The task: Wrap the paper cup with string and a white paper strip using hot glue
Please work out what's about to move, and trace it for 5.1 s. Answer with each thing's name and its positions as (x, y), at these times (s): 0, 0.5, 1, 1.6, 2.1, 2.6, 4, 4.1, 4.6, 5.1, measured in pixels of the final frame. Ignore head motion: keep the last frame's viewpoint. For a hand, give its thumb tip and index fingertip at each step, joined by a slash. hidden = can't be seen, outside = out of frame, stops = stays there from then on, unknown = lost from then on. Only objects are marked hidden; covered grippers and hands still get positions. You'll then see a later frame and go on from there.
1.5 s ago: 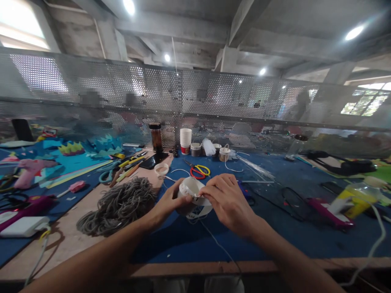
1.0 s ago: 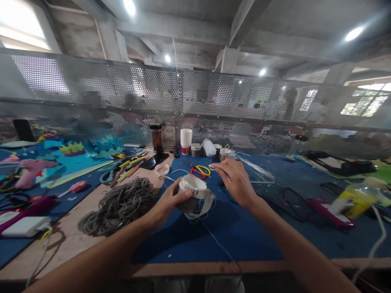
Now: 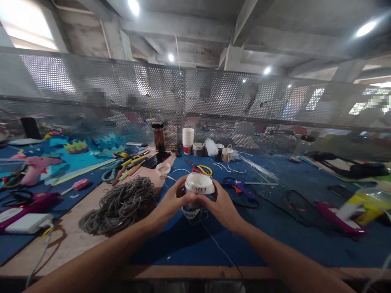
white paper strip with lettering: (202, 188) (206, 190) stops
left hand: (195, 192)/(196, 178) (187, 191)/(193, 188) (188, 193)/(193, 191) (188, 192)/(193, 191) (188, 192)/(194, 190) (189, 193)/(194, 191) (192, 193)/(194, 194) (192, 194)/(196, 193) (193, 194)/(196, 195) (193, 196)/(199, 195)

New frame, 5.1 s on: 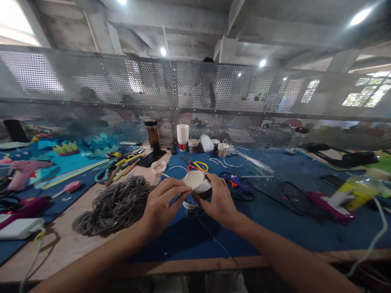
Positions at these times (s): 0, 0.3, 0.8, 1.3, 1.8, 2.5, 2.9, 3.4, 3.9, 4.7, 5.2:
paper cup wrapped in gray string: (197, 184) (197, 185) (197, 184) (197, 184) (196, 186) (196, 187) (196, 187) (195, 189) (192, 194) (190, 197) (194, 186)
white paper strip with lettering: (202, 187) (202, 188) (202, 187) (202, 186) (203, 188) (200, 187) (200, 187) (200, 192) (199, 197) (197, 199) (202, 185)
left hand: (187, 192)/(192, 191) (188, 193)/(192, 192) (188, 193)/(193, 191) (187, 189)/(190, 188) (184, 189)/(189, 190) (183, 186)/(186, 187) (182, 185)/(185, 186) (177, 176)/(179, 175) (181, 181)/(181, 185) (182, 184)/(183, 185) (192, 190)/(194, 178)
right hand: (194, 194)/(202, 174) (195, 195)/(201, 175) (194, 194)/(201, 174) (195, 195)/(202, 175) (195, 196)/(202, 175) (195, 195)/(201, 174) (196, 195)/(201, 174) (194, 200)/(198, 176) (191, 208)/(195, 181) (191, 210)/(192, 183) (192, 195)/(202, 174)

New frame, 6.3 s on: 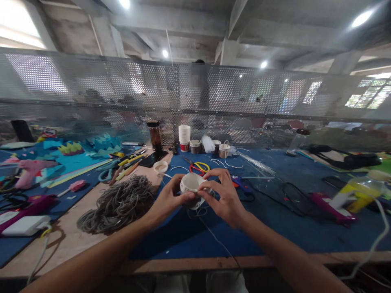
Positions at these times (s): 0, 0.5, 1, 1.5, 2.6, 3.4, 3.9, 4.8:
paper cup wrapped in gray string: (191, 189) (191, 189) (191, 191) (191, 186) (190, 186) (184, 182) (182, 180) (179, 177)
white paper strip with lettering: (197, 200) (200, 196) (198, 196) (194, 186) (198, 190) stops
blue hot glue gun: (240, 184) (240, 184) (240, 184) (240, 184) (240, 184) (240, 184) (235, 180) (240, 157)
left hand: (196, 193)/(191, 181) (196, 191)/(191, 181) (198, 200)/(194, 184) (193, 187)/(191, 178) (193, 189)/(192, 176) (190, 188)/(188, 174) (180, 182)/(185, 168) (181, 186)/(180, 165)
right hand: (201, 191)/(200, 189) (204, 189)/(200, 183) (201, 194)/(198, 193) (205, 184)/(207, 177) (203, 186)/(205, 186) (202, 191)/(200, 191) (237, 181)/(242, 181) (241, 161)/(238, 167)

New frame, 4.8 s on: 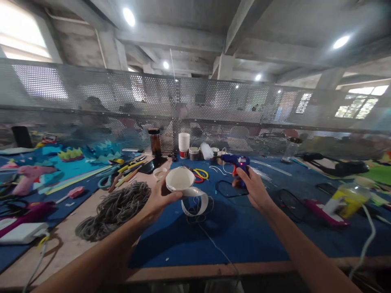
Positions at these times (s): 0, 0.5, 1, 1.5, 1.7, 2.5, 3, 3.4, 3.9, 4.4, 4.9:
white paper strip with lettering: (199, 195) (197, 194) (203, 198) (203, 206) (201, 208) (195, 204) stops
blue hot glue gun: (237, 164) (227, 172) (222, 180) (220, 185) (218, 185) (222, 187) (220, 192) stops
left hand: (182, 191)/(181, 171) (185, 194)/(176, 169) (188, 197)/(179, 172) (193, 192)/(186, 173) (194, 193)/(186, 174) (186, 187)/(185, 181) (185, 187)/(179, 172) stops
right hand: (238, 168)/(236, 173) (218, 183)/(217, 186) (212, 192)/(206, 188) (210, 196)/(203, 192) (209, 197)/(202, 190) (211, 198)/(210, 198) (213, 202)/(215, 203) (212, 203)/(216, 204) (212, 201)/(218, 203) (212, 200)/(219, 202) (213, 198)/(220, 200)

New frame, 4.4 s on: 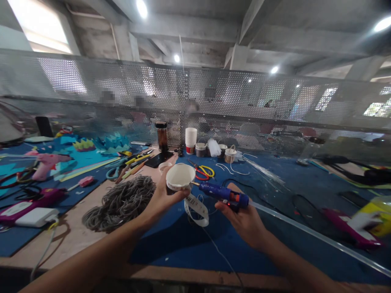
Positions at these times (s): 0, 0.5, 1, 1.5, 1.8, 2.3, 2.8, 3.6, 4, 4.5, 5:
blue hot glue gun: (225, 195) (226, 193) (229, 190) (229, 188) (229, 187) (228, 188) (227, 192) (224, 198) (226, 197) (228, 194) (230, 190)
left hand: (190, 187)/(183, 169) (190, 188)/(183, 169) (190, 189)/(182, 168) (190, 190)/(183, 170) (190, 191)/(184, 169) (189, 190)/(183, 171) (187, 189)/(183, 169) (189, 189)/(190, 176) stops
right hand: (217, 203)/(224, 205) (218, 201)/(226, 203) (220, 198)/(225, 200) (221, 195)/(226, 198) (221, 194)/(227, 198) (220, 197)/(224, 197) (218, 200)/(224, 202) (215, 205)/(223, 209) (217, 203)/(225, 207) (219, 199)/(226, 203) (221, 197)/(227, 199)

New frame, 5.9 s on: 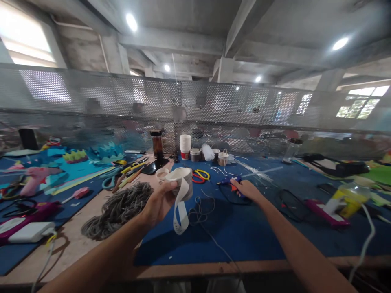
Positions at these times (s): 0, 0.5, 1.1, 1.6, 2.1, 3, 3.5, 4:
paper cup wrapped in gray string: (180, 184) (179, 182) (181, 186) (184, 189) (185, 191) (186, 198) (187, 197) (186, 192)
white paper strip with lettering: (181, 205) (187, 212) (193, 185) (196, 187) (198, 189) (198, 193) (196, 190) (198, 187)
left hand: (178, 181)/(188, 173) (183, 185)/(180, 170) (180, 186)/(184, 174) (181, 187)/(187, 172) (181, 188)/(189, 176) (178, 196)/(194, 187) (187, 195)/(198, 190) (183, 187)/(193, 181)
right hand: (230, 180)/(237, 191) (188, 204)/(194, 187) (204, 181)/(201, 186) (204, 181)/(202, 186) (203, 182)/(201, 187) (201, 189)/(203, 188) (200, 184)/(202, 186) (226, 188)/(223, 184)

